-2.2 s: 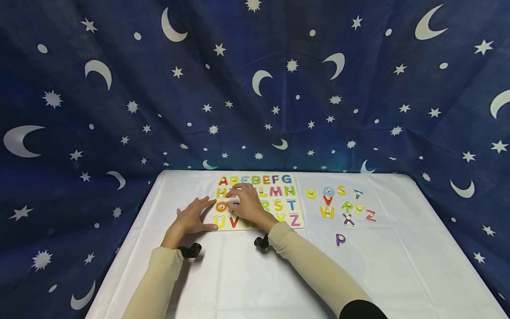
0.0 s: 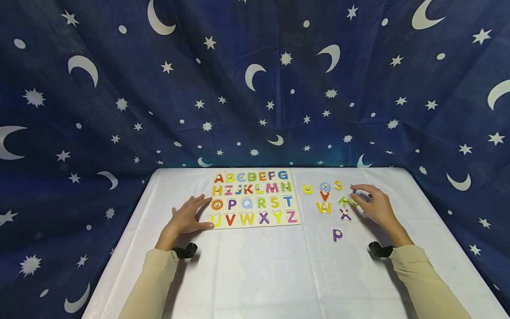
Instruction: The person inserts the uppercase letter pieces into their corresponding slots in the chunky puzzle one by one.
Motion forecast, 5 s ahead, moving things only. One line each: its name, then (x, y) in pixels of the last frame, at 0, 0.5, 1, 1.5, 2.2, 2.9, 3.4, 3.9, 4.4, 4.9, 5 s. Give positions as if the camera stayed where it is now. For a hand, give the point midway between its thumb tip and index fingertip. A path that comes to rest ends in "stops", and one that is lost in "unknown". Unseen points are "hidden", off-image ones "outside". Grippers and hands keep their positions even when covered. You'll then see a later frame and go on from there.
purple letter P piece: (337, 235) (337, 235) (337, 235) (337, 235) (337, 235) (288, 213) (250, 201) (231, 203) stops
right hand: (355, 191) (359, 191) (356, 194) (339, 230) (340, 236) (289, 212) (250, 200) (231, 202) stops

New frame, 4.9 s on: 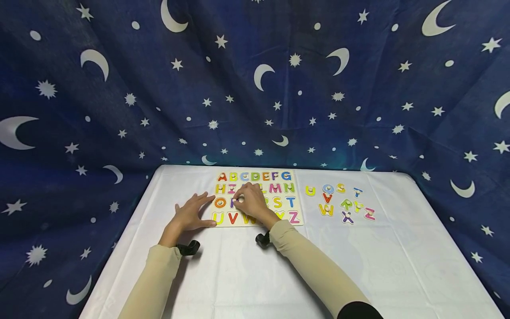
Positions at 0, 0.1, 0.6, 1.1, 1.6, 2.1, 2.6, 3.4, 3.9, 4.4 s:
light blue letter Q piece: (328, 190) (328, 190) (328, 190) (328, 189) (328, 188) (328, 189) (326, 184) (278, 183) (251, 199) (249, 202)
right hand: (235, 202) (235, 201) (267, 186) (319, 179) (332, 187) (333, 189) (329, 185) (281, 183) (253, 199) (250, 202)

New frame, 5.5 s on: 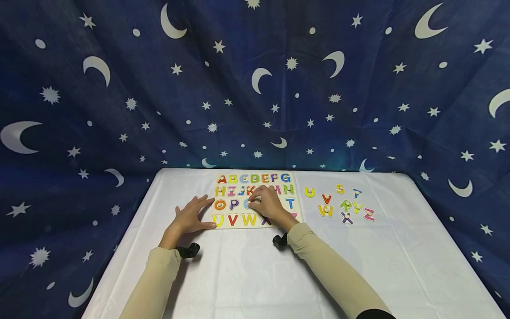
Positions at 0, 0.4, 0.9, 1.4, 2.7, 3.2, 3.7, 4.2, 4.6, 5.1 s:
green letter R piece: (346, 206) (346, 206) (346, 206) hidden (344, 205) (345, 205) (326, 192) (294, 191) (273, 198) (264, 203)
right hand: (250, 205) (255, 200) (286, 192) (315, 189) (350, 204) (350, 204) (330, 192) (295, 190) (275, 196) (266, 203)

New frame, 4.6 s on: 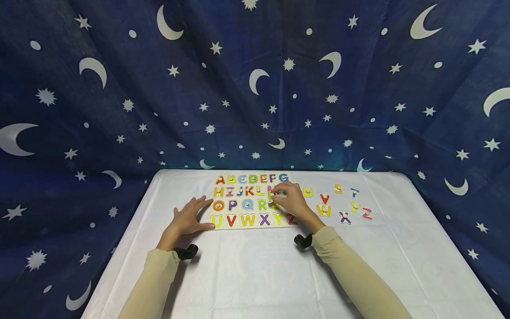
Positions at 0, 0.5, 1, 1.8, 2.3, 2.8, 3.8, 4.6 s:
green letter R piece: (272, 198) (262, 204) stops
yellow letter S piece: (338, 189) (338, 189) (338, 189) (338, 189) (338, 188) (338, 188) (337, 189) (307, 188)
right hand: (273, 196) (264, 203) (262, 204) (272, 196) (316, 184) (339, 187) (342, 189) (310, 189)

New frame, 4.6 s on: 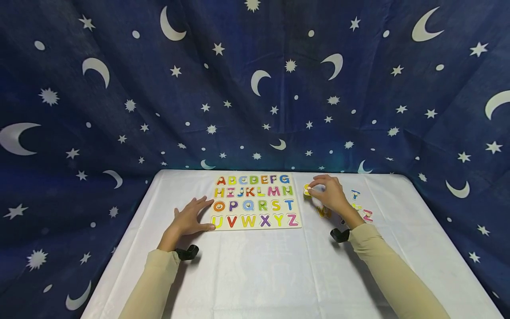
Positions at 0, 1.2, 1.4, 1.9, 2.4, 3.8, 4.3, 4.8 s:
yellow letter S piece: (308, 189) (276, 204) stops
blue letter T piece: hidden hidden hidden hidden hidden (355, 193) (355, 193) (335, 185)
right hand: (311, 190) (278, 206) (278, 206) (278, 204) (309, 192) (360, 195) (359, 195) (338, 187)

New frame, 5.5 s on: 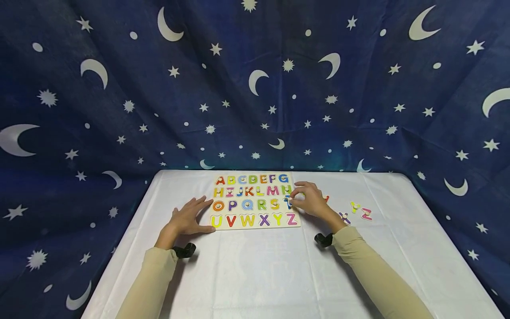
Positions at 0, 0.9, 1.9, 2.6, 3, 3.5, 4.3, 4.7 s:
yellow letter U piece: hidden hidden (306, 192) (305, 191) (276, 192) (228, 212) (215, 220) (215, 220)
right hand: (293, 202) (291, 205) (312, 194) (308, 191) (280, 193) (232, 212) (217, 221) (216, 221)

